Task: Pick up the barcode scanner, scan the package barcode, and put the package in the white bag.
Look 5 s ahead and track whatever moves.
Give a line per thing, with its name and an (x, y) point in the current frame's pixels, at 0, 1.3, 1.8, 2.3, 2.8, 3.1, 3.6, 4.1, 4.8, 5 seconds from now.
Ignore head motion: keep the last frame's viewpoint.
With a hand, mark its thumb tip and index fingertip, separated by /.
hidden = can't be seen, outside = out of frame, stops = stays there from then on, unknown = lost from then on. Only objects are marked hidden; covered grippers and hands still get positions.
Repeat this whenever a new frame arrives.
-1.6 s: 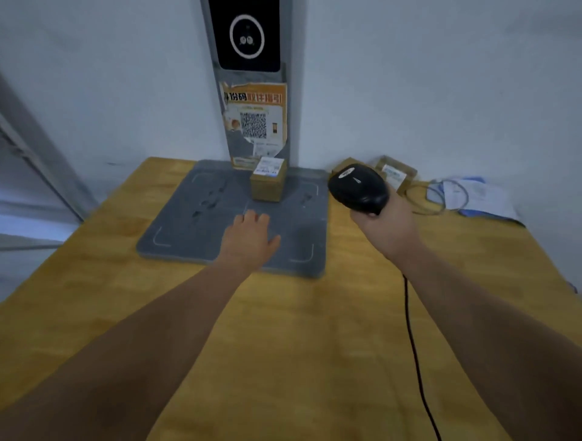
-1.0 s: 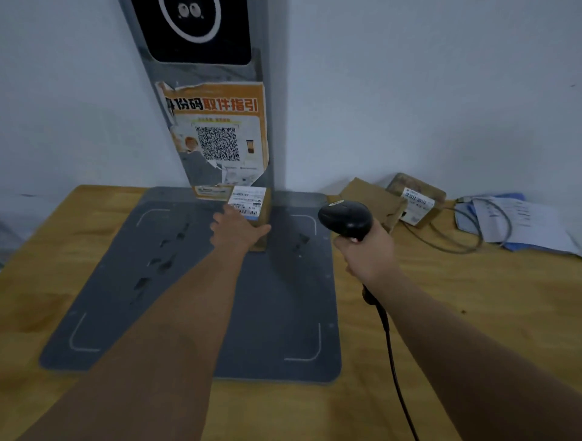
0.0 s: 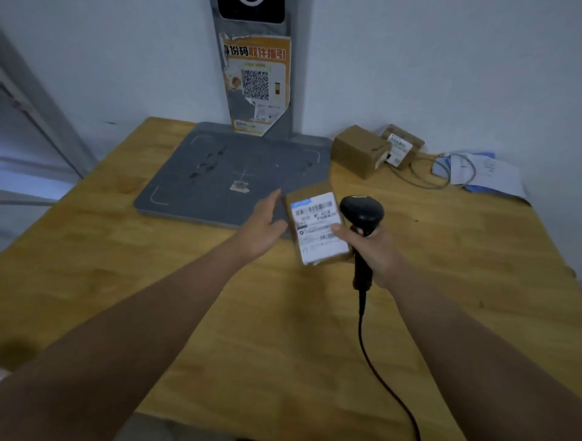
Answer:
black barcode scanner: (362, 220) (360, 340) (360, 341) (357, 337) (351, 350) (350, 349) (347, 337) (299, 356) outside outside
small cardboard box with blue-and-white label: (317, 225) (293, 308) (291, 307) (291, 306) (287, 305) (286, 305) (285, 306) (248, 344) outside outside
left hand: (287, 221)/(278, 187) (293, 315)/(276, 300) (292, 315)/(276, 301) (292, 315)/(274, 300) (287, 313)/(276, 305) (287, 312)/(277, 305) (287, 312)/(276, 306) (253, 345)/(232, 330) outside outside
right hand: (332, 230)/(331, 224) (337, 352)/(343, 381) (337, 353)/(342, 378) (336, 350)/(343, 375) (331, 364)/(343, 397) (329, 363)/(342, 394) (329, 355)/(335, 377) (276, 375)/(284, 398) outside outside

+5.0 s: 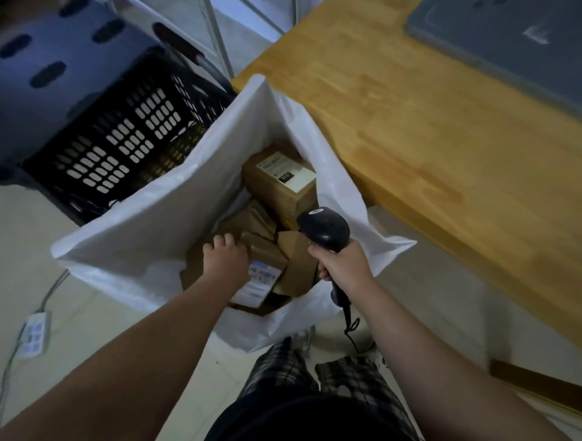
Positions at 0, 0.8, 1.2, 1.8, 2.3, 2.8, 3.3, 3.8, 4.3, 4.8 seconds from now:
black barcode scanner: (326, 232) outside outside outside outside outside outside outside outside outside
left hand: (252, 267)/(240, 241) (558, 219)/(560, 186) outside outside outside outside outside outside outside outside/(568, 153)
right hand: (310, 249)/(317, 258) outside outside outside outside outside outside outside outside outside

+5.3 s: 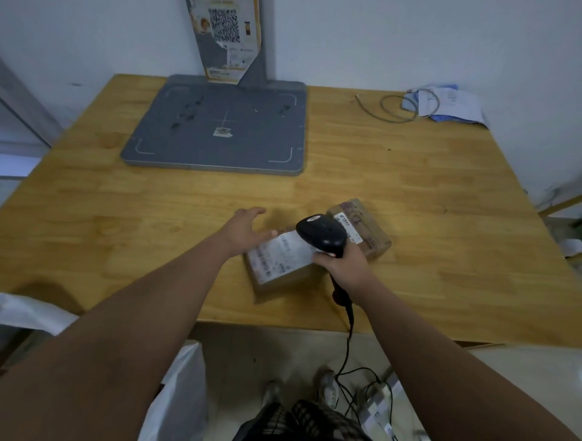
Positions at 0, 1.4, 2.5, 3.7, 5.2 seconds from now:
black barcode scanner: (324, 236) (334, 232) (326, 221) (325, 222) (343, 245)
larger cardboard box with white label: (283, 261) (293, 210) (283, 214) stops
left hand: (278, 231)/(266, 210) (289, 231)/(280, 183) (278, 209)/(263, 179) stops
right hand: (313, 254)/(317, 241) (316, 248)/(319, 245) (316, 233)/(321, 251) (314, 235)/(320, 254) (333, 266)/(336, 275)

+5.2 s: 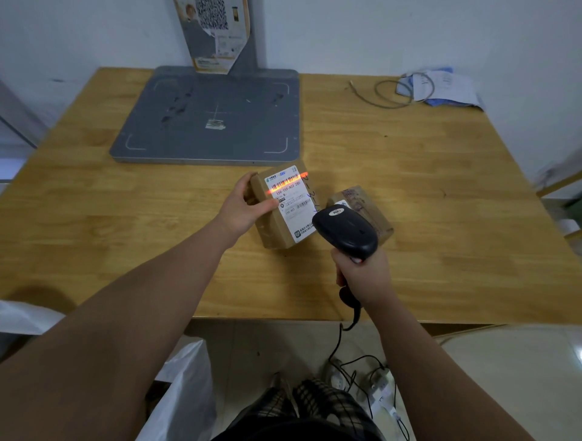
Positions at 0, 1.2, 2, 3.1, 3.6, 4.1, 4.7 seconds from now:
black barcode scanner: (346, 234) (235, 312) (81, 416) (428, 238) (401, 242) (385, 252) (393, 251)
larger cardboard box with white label: (285, 205) (176, 301) outside hidden hidden hidden hidden
small taped cardboard box: (366, 213) (366, 213) (366, 213) (357, 226) (342, 228) (338, 221) (343, 222)
left hand: (278, 200)/(259, 172) (149, 337)/(111, 333) outside (346, 231)/(383, 191) (344, 248)/(336, 198) (343, 243)/(327, 205) (343, 243)/(329, 205)
right hand: (336, 255)/(341, 264) (222, 340)/(227, 353) outside/(83, 435) (407, 253)/(409, 256) (390, 260)/(394, 261) (377, 269)/(380, 264) (385, 269)/(389, 267)

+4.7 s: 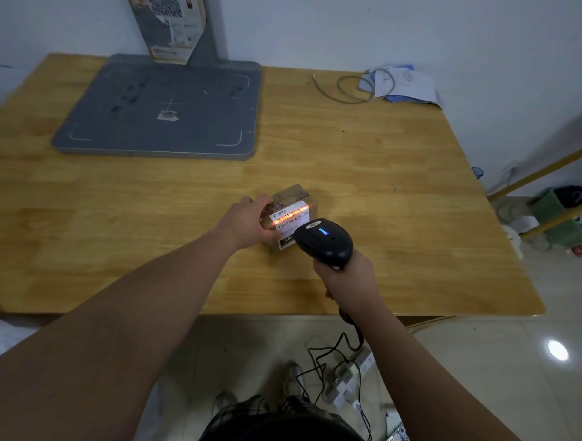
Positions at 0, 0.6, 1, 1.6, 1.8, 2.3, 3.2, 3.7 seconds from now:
black barcode scanner: (325, 244) (296, 234) (87, 296) (8, 366) (17, 365) (134, 294) (317, 153) (311, 150)
small taped cardboard box: (290, 216) (257, 209) (52, 299) outside outside outside hidden hidden
left hand: (282, 236)/(271, 198) (257, 230)/(230, 207) (34, 330)/outside outside outside (28, 337)/(25, 311) (254, 177)/(247, 165) (252, 165)/(246, 155)
right hand: (315, 262)/(322, 260) (284, 253)/(288, 263) (72, 323)/(81, 336) outside/(11, 396) (4, 394)/(18, 393) (117, 317)/(137, 300) (312, 169)/(321, 163) (305, 165)/(323, 165)

